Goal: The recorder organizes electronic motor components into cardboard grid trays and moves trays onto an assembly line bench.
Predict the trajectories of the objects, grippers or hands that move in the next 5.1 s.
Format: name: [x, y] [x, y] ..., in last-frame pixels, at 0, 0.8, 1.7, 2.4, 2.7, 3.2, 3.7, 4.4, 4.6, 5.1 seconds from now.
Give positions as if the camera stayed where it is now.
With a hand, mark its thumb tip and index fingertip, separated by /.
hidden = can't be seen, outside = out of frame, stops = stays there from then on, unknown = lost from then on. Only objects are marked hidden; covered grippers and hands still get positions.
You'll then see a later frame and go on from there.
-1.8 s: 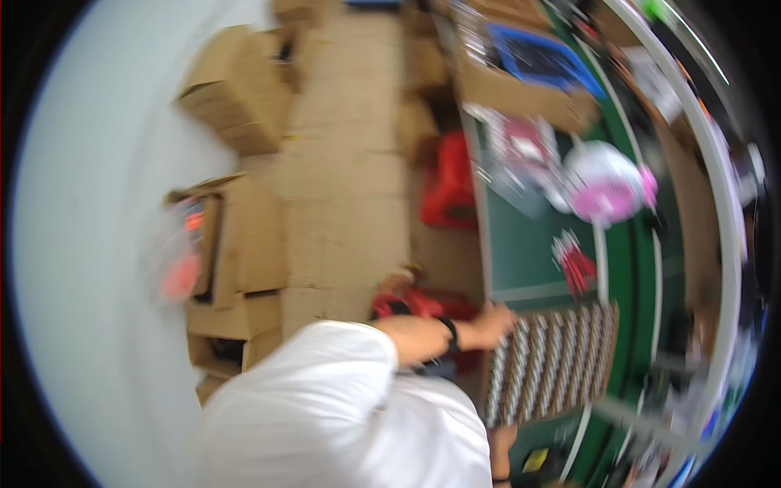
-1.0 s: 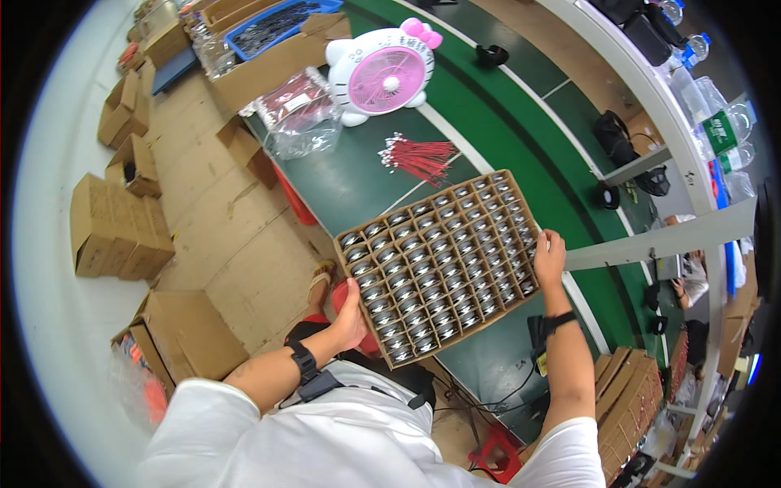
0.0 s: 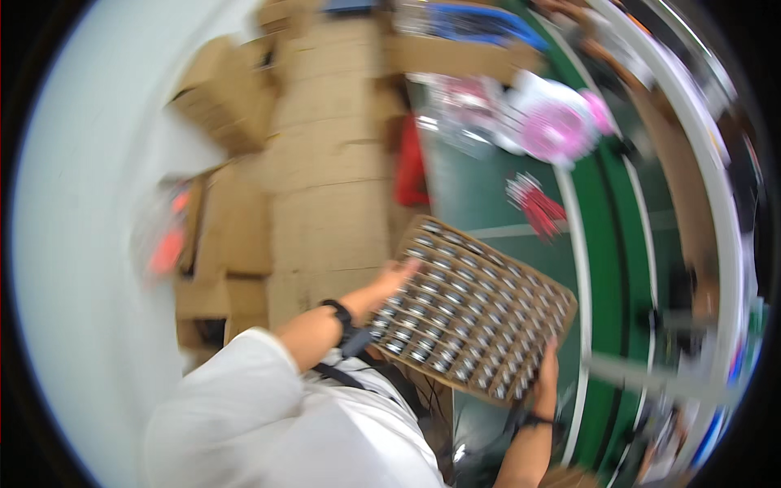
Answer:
cardboard grid tray full of metal speakers: [470, 312] [459, 302] [319, 208] [225, 73] [206, 54] [203, 54] [212, 63] [207, 74] stops
left hand: [419, 260]/[421, 274] [430, 253]/[427, 255] [300, 198]/[305, 213] [224, 123]/[233, 132] [213, 109]/[223, 118] [206, 107]/[212, 120] [215, 112]/[223, 119] [292, 160]/[299, 162] [348, 187]/[353, 189] [256, 236]/[257, 244]
right hand: [554, 341]/[540, 342] [549, 340]/[535, 343] [460, 245]/[464, 255] [327, 74]/[334, 81] [280, 45]/[290, 51] [246, 53]/[254, 56] [251, 65]/[254, 63] [276, 51]/[281, 53] [272, 77]/[275, 71] [178, 237]/[186, 238]

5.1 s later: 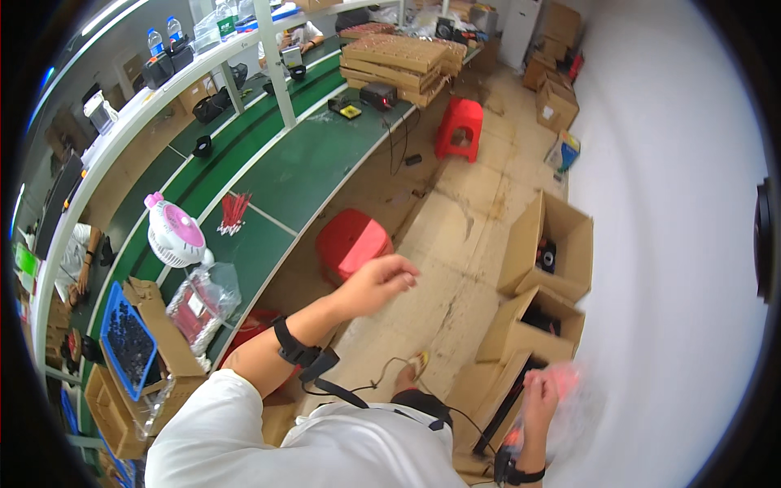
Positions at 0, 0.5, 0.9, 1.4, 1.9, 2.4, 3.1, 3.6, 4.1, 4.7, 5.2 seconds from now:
mostly empty cardboard grid tray with red-wired speakers: [393, 51] [393, 51] [393, 51] [393, 51] [401, 54] [397, 56] [399, 54] [406, 48] [415, 48] [389, 86] [360, 149]
left hand: [409, 280]/[415, 279] [462, 111]/[469, 116] [454, 94]/[457, 97] [411, 75]/[409, 82] [390, 70]/[379, 78] [373, 63]/[375, 70] [377, 61]/[369, 75] [391, 51]/[381, 61] [402, 46]/[392, 56] [387, 103]/[378, 116] [387, 174]/[386, 194]
right hand: [538, 378]/[530, 378] [684, 160]/[678, 158] [616, 222]/[612, 230] [550, 130]/[551, 136] [460, 54]/[457, 56] [423, 52]/[418, 56] [419, 48]/[409, 48] [433, 42]/[424, 40] [438, 36]/[427, 35] [393, 62]/[373, 66] [340, 119]/[320, 132]

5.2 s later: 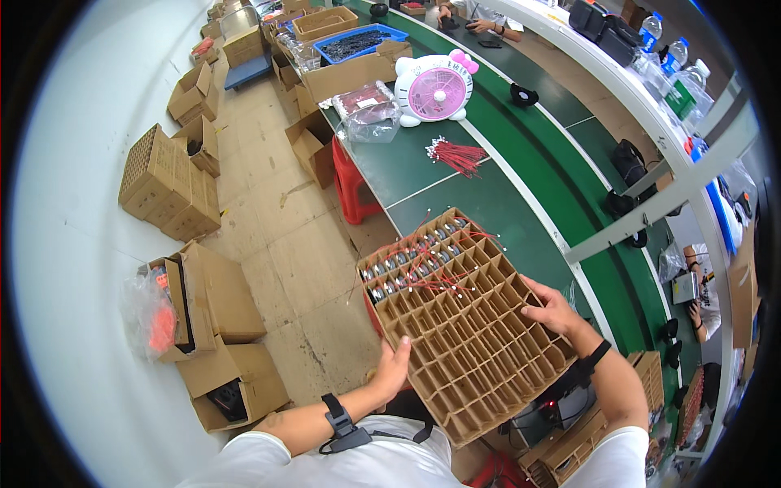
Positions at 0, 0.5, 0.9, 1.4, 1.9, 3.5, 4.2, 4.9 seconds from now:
mostly empty cardboard grid tray with red-wired speakers: [464, 323] [488, 260] [488, 255] [473, 247] [483, 235] [495, 240] stops
left hand: [405, 339]/[398, 331] [490, 322]/[496, 335] [424, 265]/[430, 260] [398, 197]/[398, 197] [404, 203]/[404, 202] [413, 237]/[413, 225] [412, 228]/[419, 215] [422, 208]/[425, 199]
right hand: [523, 311]/[519, 278] [519, 218]/[509, 203] [529, 280]/[527, 286] [445, 295]/[471, 303] [471, 288]/[488, 289] [485, 328]/[490, 326] [471, 347]/[477, 343] [471, 351]/[472, 346]

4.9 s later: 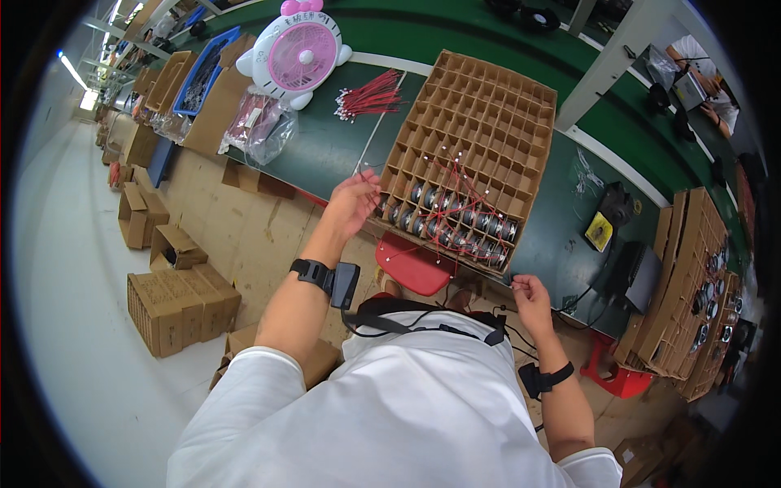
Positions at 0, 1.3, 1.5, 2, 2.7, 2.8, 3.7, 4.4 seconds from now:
left hand: [373, 182]/[372, 169] [360, 191]/[364, 170] [408, 190]/[420, 176] [454, 205]/[448, 175] [462, 207]/[465, 173] [462, 210]/[459, 172] [412, 268]/[424, 231] [386, 198]/[387, 186]
right hand: [516, 286]/[515, 280] [738, 350]/[739, 342] [725, 342]/[728, 330] [499, 219]/[501, 191] [487, 224]/[484, 199] [486, 223]/[488, 195] [478, 252]/[459, 212] [468, 273]/[444, 238]

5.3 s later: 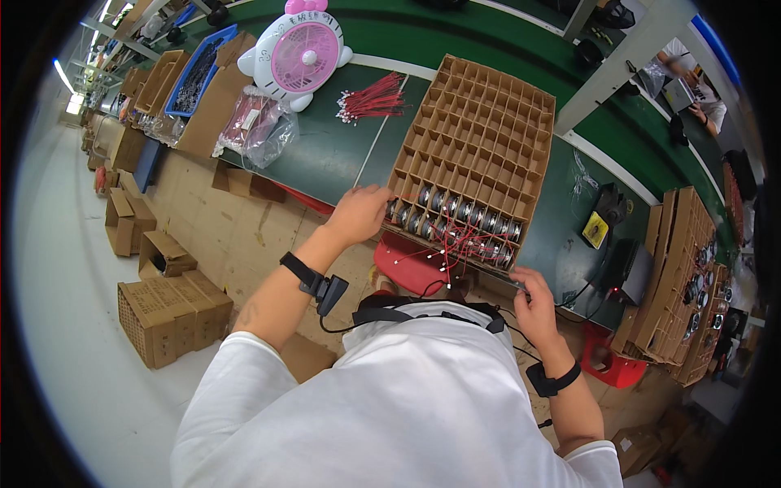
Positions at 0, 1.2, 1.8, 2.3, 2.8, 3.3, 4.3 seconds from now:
stacked pair of round metal speakers with wires: hidden [678, 292] [677, 300] [682, 319] [680, 329] [659, 340] [636, 343]
left hand: [381, 204]/[385, 198] [377, 211]/[377, 201] [385, 218]/[387, 211] [411, 221]/[416, 215] [428, 226]/[431, 221] [458, 227]/[462, 219] [660, 278]/[654, 276]
right hand: [522, 293]/[515, 278] [688, 296]/[685, 303] [687, 292]/[681, 295] [693, 317]/[684, 310] [691, 328]/[684, 311] [669, 340]/[670, 320] [644, 347]/[647, 321]

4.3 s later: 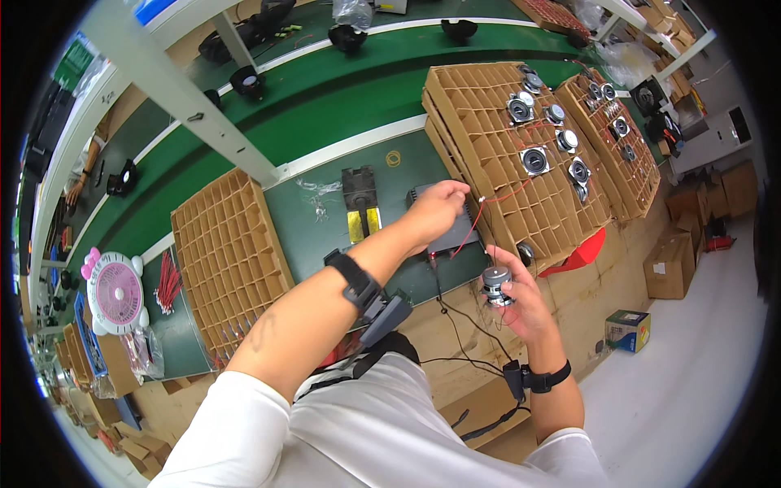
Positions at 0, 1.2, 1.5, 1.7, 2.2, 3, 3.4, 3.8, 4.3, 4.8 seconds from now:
stacked pair of round metal speakers with wires: [497, 285] [516, 287] [513, 285] [513, 282] [517, 281] [564, 236] [568, 248] [517, 256] [504, 257] [332, 296]
round metal speaker with red wire: [535, 160] [535, 160] [535, 160] [535, 160] [535, 160] [535, 160] [535, 160] [541, 165] [536, 105] [243, 240]
left hand: [467, 194]/[467, 194] [505, 191]/[507, 187] [502, 186]/[507, 181] [506, 187]/[521, 189] [510, 181]/[518, 189] [499, 188]/[501, 184] [512, 161]/[517, 165] [543, 175]/[538, 151] [525, 76]/[530, 85] [206, 230]/[255, 191]
right hand: [502, 288]/[492, 250] [516, 288]/[517, 254] [511, 287]/[515, 247] [512, 285]/[514, 244] [519, 281]/[519, 241] [559, 236]/[568, 213] [564, 252]/[566, 222] [513, 250]/[511, 238] [492, 257]/[498, 229] [325, 321]/[299, 276]

